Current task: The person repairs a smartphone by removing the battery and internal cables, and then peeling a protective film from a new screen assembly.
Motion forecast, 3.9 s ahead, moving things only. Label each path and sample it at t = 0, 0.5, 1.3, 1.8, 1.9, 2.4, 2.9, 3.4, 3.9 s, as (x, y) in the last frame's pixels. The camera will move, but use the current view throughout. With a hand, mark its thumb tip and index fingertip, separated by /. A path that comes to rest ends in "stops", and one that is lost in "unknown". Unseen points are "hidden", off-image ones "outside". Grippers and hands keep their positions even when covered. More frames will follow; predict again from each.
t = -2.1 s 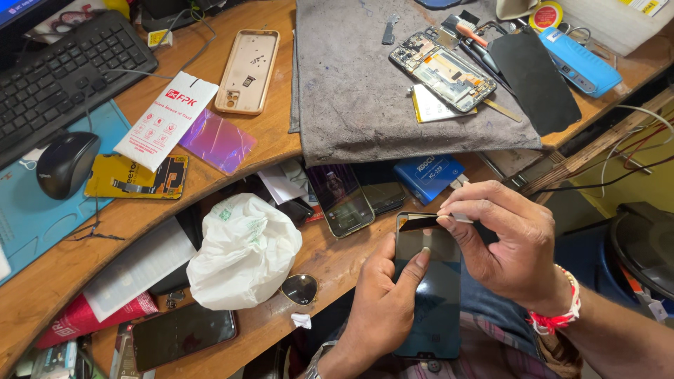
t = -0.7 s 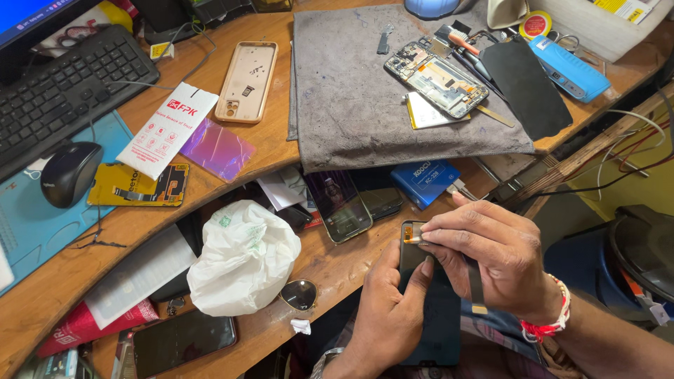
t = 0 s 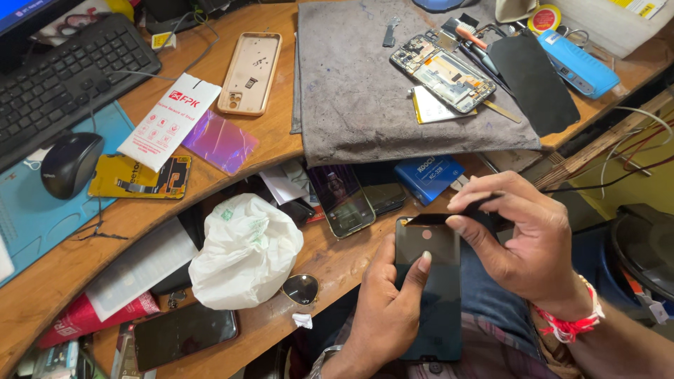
left hand: (429, 256)/(426, 237) (406, 258)/(401, 238) (420, 277)/(402, 270) (415, 275)/(401, 272) (415, 274)/(401, 271) (413, 266)/(399, 265) stops
right hand: (448, 218)/(459, 207) (460, 248)/(453, 253) (454, 281)/(457, 281) (454, 275)/(454, 278) (457, 271)/(454, 276) (451, 259)/(449, 259) (449, 258)/(448, 258) (447, 260)/(446, 256) (445, 265)/(448, 261)

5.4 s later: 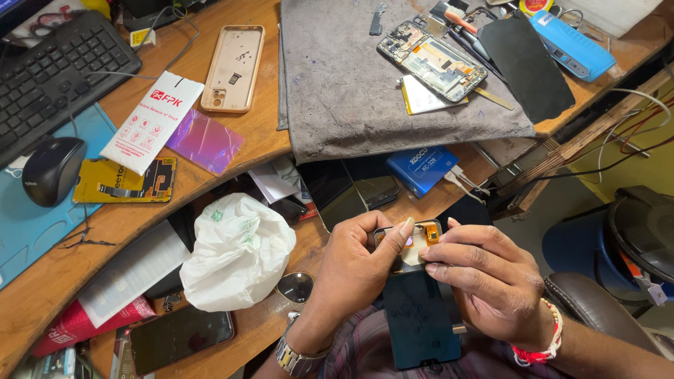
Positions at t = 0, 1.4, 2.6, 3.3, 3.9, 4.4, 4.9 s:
left hand: (409, 225)/(399, 248) (412, 233)/(405, 246) (399, 228)/(401, 241) (406, 271)/(396, 214) (414, 257)/(405, 216) (421, 251)/(410, 216) (415, 249)/(403, 215)
right hand: (432, 264)/(430, 265) (426, 225)/(415, 238) (424, 226)/(427, 235) (434, 296)/(442, 223) (428, 254)/(422, 241) (433, 229)/(433, 221) (438, 245)/(431, 231)

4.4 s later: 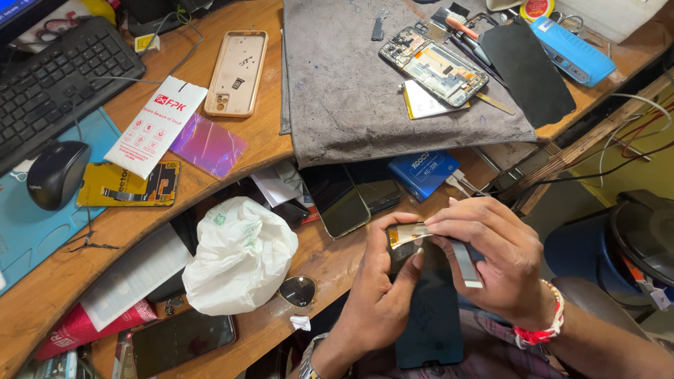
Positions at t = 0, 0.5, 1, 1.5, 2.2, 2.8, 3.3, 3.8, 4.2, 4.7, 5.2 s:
left hand: (423, 254)/(412, 219) (417, 252)/(404, 218) (413, 263)/(404, 218) (412, 264)/(405, 219) (409, 275)/(404, 219) (400, 258)/(409, 224) (397, 254)/(404, 220) (377, 226)/(402, 221) (390, 214)/(397, 230) (394, 219)/(394, 235) (399, 226)/(395, 236)
right hand: (435, 233)/(435, 225) (440, 248)/(433, 234) (437, 260)/(425, 251) (434, 263)/(422, 250) (449, 262)/(429, 246) (449, 265)/(429, 252) (446, 265)/(424, 248) (466, 222)/(440, 205) (412, 221)/(417, 238) (407, 227)/(410, 240) (410, 240)/(410, 241)

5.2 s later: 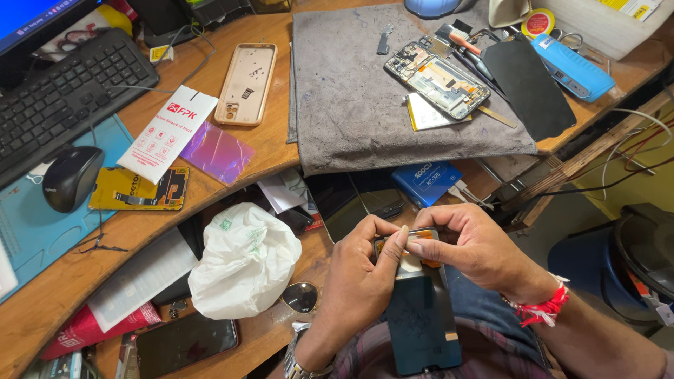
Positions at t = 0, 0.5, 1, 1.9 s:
left hand: (403, 232)/(399, 242) (397, 232)/(401, 246) (402, 246)/(393, 259) (402, 259)/(394, 250)
right hand: (414, 246)/(414, 248) (418, 236)/(419, 251) (423, 236)/(420, 250) (435, 231)/(405, 232)

